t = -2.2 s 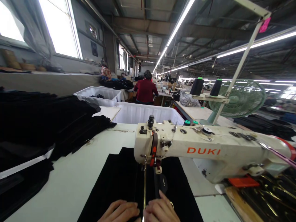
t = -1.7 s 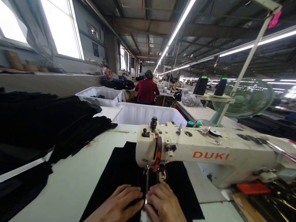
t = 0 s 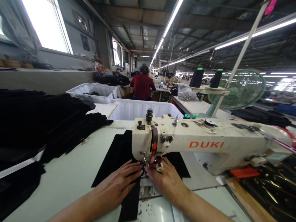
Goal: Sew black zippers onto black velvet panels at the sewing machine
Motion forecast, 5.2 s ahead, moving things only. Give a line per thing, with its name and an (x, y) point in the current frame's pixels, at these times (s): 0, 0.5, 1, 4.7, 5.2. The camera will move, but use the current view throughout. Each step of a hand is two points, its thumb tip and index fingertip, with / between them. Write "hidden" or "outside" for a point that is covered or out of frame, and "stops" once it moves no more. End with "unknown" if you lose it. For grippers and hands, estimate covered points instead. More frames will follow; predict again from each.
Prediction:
black velvet panel with tab, ring and white label: (175, 166) (176, 165) (175, 162) (128, 131) (128, 131)
black zipper with gold teeth: hidden hidden hidden (179, 203) (150, 209)
right hand: (149, 173)/(145, 170) (146, 173)/(144, 175) (146, 172)/(144, 173) outside/(185, 218) outside

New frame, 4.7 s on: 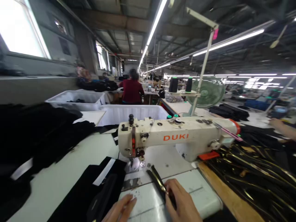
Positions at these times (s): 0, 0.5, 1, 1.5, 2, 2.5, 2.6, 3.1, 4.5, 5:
black velvet panel with tab, ring and white label: (95, 192) (95, 192) (99, 194) (107, 190) (105, 192) (107, 201) (106, 200) (108, 189) (108, 182) (109, 181)
black zipper with gold teeth: (161, 185) (137, 193) (134, 194) (136, 191) (136, 193) (136, 199) (136, 198) (136, 189) (134, 183) (135, 182)
right hand: (170, 196)/(165, 194) (143, 201)/(134, 202) (138, 187)/(131, 181) (137, 187)/(130, 184) (137, 196)/(131, 194) (147, 181)/(137, 179) (141, 183)/(133, 175) (138, 187)/(132, 177) (134, 179)/(132, 171) (140, 177)/(132, 171)

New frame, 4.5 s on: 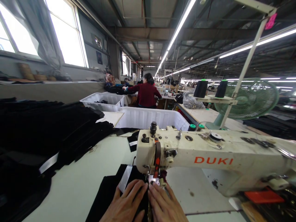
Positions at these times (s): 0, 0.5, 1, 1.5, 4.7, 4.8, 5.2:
black velvet panel with tab, ring and white label: (119, 199) (120, 198) (113, 219) (112, 213) (119, 194) (119, 195) (118, 201)
black zipper with gold teeth: (149, 208) (150, 208) outside outside (150, 199) (149, 200) (150, 210)
left hand: (138, 206)/(148, 186) (138, 207)/(147, 187) outside/(149, 205) outside outside outside outside
right hand: (149, 202)/(147, 191) (156, 201)/(147, 190) outside/(151, 215) outside (159, 196)/(156, 187) (159, 192)/(154, 188) (158, 189)/(152, 180)

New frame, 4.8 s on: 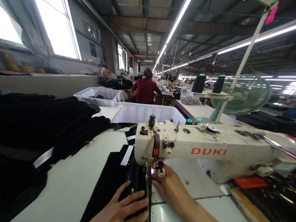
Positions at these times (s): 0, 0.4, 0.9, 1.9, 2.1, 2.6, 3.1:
black velvet panel with tab, ring and white label: (117, 186) (117, 192) (116, 202) (117, 194) (117, 187) (120, 172) (122, 167)
black zipper with gold teeth: (148, 190) (148, 199) (148, 213) (149, 203) (148, 195) (147, 185) (148, 180)
left hand: outside/(152, 219) outside/(153, 220) outside/(155, 221) outside/(156, 219) outside/(157, 211) outside/(151, 187) (139, 216)/(151, 181)
right hand: (157, 183)/(152, 180) (156, 181)/(150, 172) (153, 172)/(152, 171) (158, 191)/(148, 187) (156, 189)/(146, 181) (159, 191)/(145, 184) (158, 194)/(145, 190)

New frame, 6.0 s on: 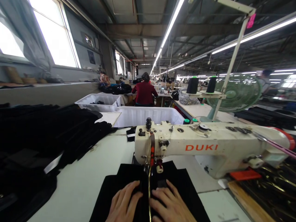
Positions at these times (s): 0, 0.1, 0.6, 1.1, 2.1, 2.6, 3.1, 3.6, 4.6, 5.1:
black velvet panel with tab, ring and white label: (176, 194) (176, 195) (175, 189) (174, 187) (174, 185) (173, 183) (173, 186) (174, 186) (173, 183) (174, 183)
black zipper with gold teeth: (150, 196) (150, 197) (151, 196) (149, 193) (149, 189) stops
plain black velvet panel: (119, 194) (120, 194) (121, 192) (119, 189) (120, 186) (120, 188) (120, 189) (120, 187) (120, 185) (120, 185)
left hand: (141, 210)/(144, 192) (141, 210)/(147, 192) (138, 207)/(151, 183) (145, 209)/(148, 179) (139, 202)/(149, 177) (147, 213)/(149, 174) (135, 199)/(148, 181) (132, 196)/(148, 182) (140, 200)/(149, 177) (145, 206)/(150, 175)
right hand: (150, 217)/(148, 200) (150, 211)/(148, 196) (153, 190)/(148, 174) (150, 193)/(147, 180) (151, 190)/(147, 178) (152, 182)/(147, 169) (150, 189)/(147, 182) (149, 188)/(147, 181) (150, 183)/(146, 178) (152, 182)/(145, 177)

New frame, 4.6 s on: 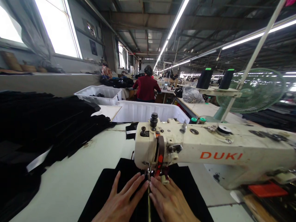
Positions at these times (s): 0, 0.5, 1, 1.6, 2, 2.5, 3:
black velvet panel with tab, ring and white label: (179, 195) (181, 195) (185, 221) outside outside outside outside
black zipper with gold teeth: (149, 199) (150, 199) (151, 220) outside outside outside (156, 217)
plain black velvet panel: (115, 191) (115, 192) (111, 221) outside outside outside outside
left hand: (138, 211)/(151, 184) (144, 219)/(152, 183) outside/(151, 186) outside outside outside outside
right hand: (152, 191)/(146, 185) (154, 191)/(145, 184) (154, 198)/(148, 185) outside outside outside outside

